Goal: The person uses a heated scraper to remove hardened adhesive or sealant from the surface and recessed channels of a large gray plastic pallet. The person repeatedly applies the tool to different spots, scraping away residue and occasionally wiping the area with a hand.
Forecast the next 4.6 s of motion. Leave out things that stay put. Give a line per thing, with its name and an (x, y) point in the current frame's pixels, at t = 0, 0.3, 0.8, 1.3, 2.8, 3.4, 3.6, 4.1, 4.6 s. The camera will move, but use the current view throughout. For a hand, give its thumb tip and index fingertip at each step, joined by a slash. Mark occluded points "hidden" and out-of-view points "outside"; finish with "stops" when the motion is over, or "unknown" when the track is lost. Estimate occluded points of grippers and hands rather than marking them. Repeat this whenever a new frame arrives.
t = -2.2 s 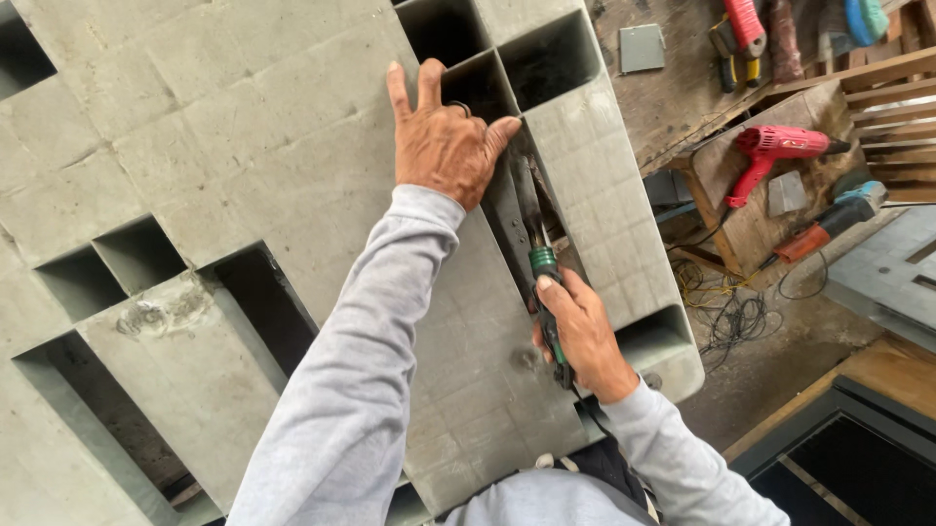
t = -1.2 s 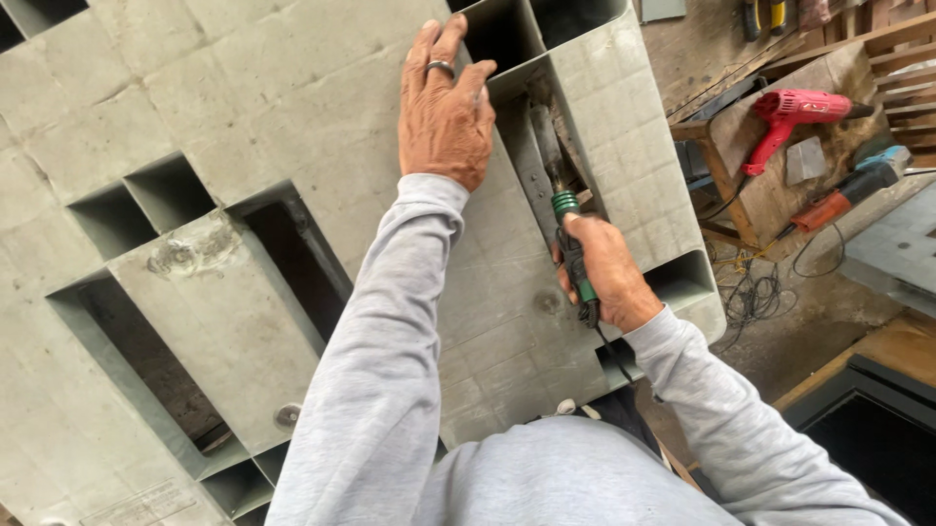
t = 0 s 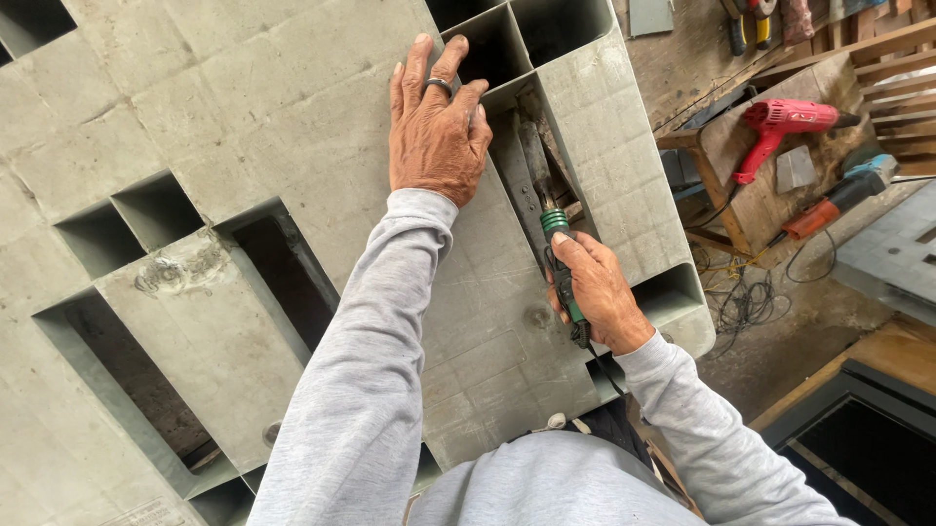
green-handled heated scraper: (554, 225) (569, 237) (714, 208) (704, 190) (600, 275) (554, 218) (552, 219) (546, 219) (537, 216)
left hand: (475, 112)/(483, 90) (480, 108)/(488, 91) (444, 90)/(446, 60) (369, 107)/(318, 89) outside outside (519, 1)/outside (519, 1)/outside (537, 30)/outside
right hand: (559, 234)/(552, 255) (580, 260)/(570, 273) (675, 256)/(699, 225) (674, 232)/(688, 201) (600, 315)/(597, 287) (558, 238)/(547, 236) (556, 238)/(544, 238) (549, 237)/(540, 240) (538, 231)/(534, 249)

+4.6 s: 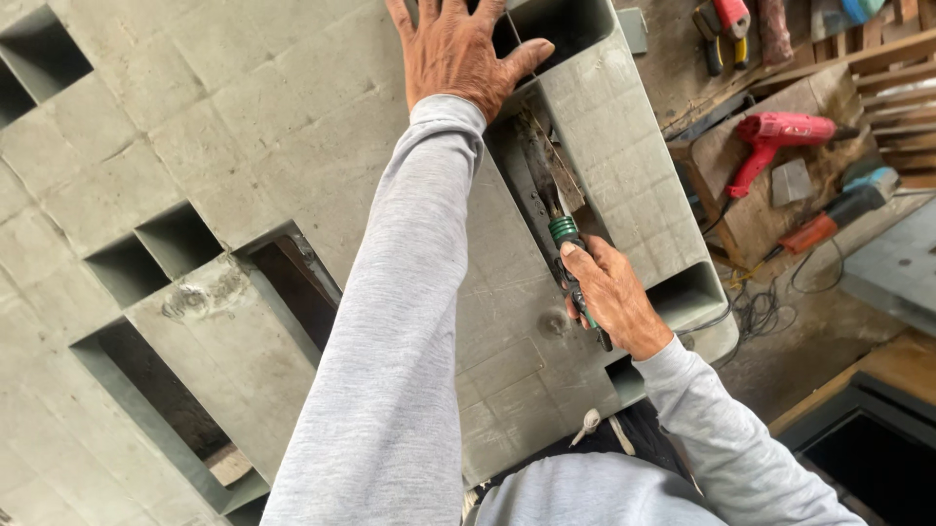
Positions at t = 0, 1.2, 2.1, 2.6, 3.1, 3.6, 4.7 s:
left hand: (549, 46)/outside (538, 37)/outside (518, 17)/outside (519, 21)/outside (518, 23)/outside (516, 26)/outside (505, 21)/outside

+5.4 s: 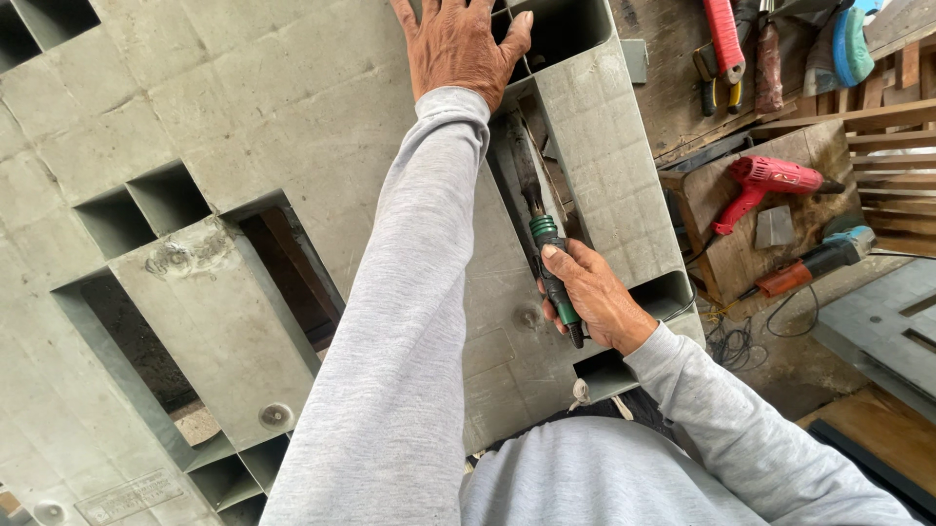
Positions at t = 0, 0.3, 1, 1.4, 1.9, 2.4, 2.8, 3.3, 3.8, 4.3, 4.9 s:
left hand: (528, 20)/outside (528, 20)/outside (526, 18)/outside (530, 17)/outside (531, 18)/outside (507, 27)/outside (488, 80)/(475, 92) (488, 80)/(470, 103) stops

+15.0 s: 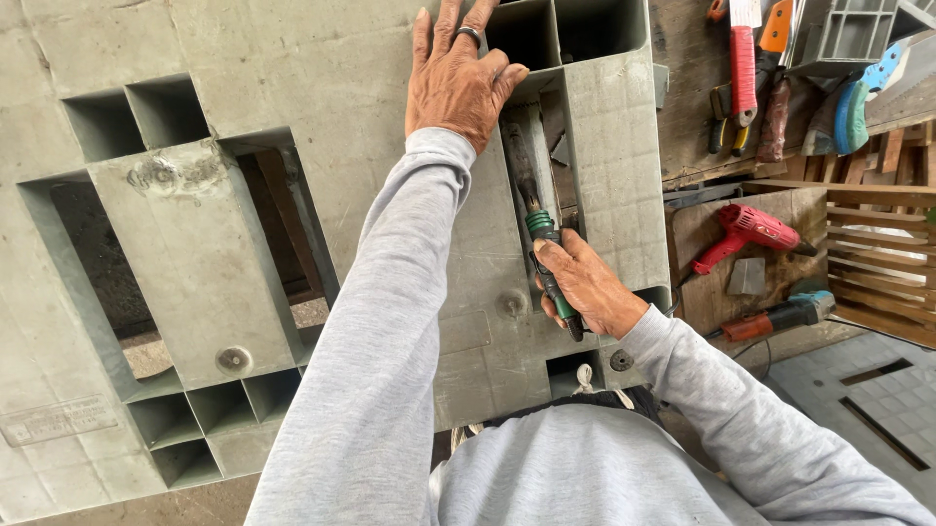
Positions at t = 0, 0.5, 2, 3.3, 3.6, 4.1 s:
green-handled heated scraper: (538, 222) (607, 201) (588, 126) (589, 155) (583, 144) (572, 140)
left hand: (522, 67)/(498, 79) (516, 61)/(480, 4) (505, 49)/(488, 8) (508, 45)/(496, 17) (506, 46)/(494, 20) (500, 52)/(489, 26)
right hand: (538, 242)/(545, 257) (632, 235)/(638, 190) (634, 137)/(632, 102) (642, 175)/(620, 123) (630, 167)/(613, 113) (613, 161)/(620, 120)

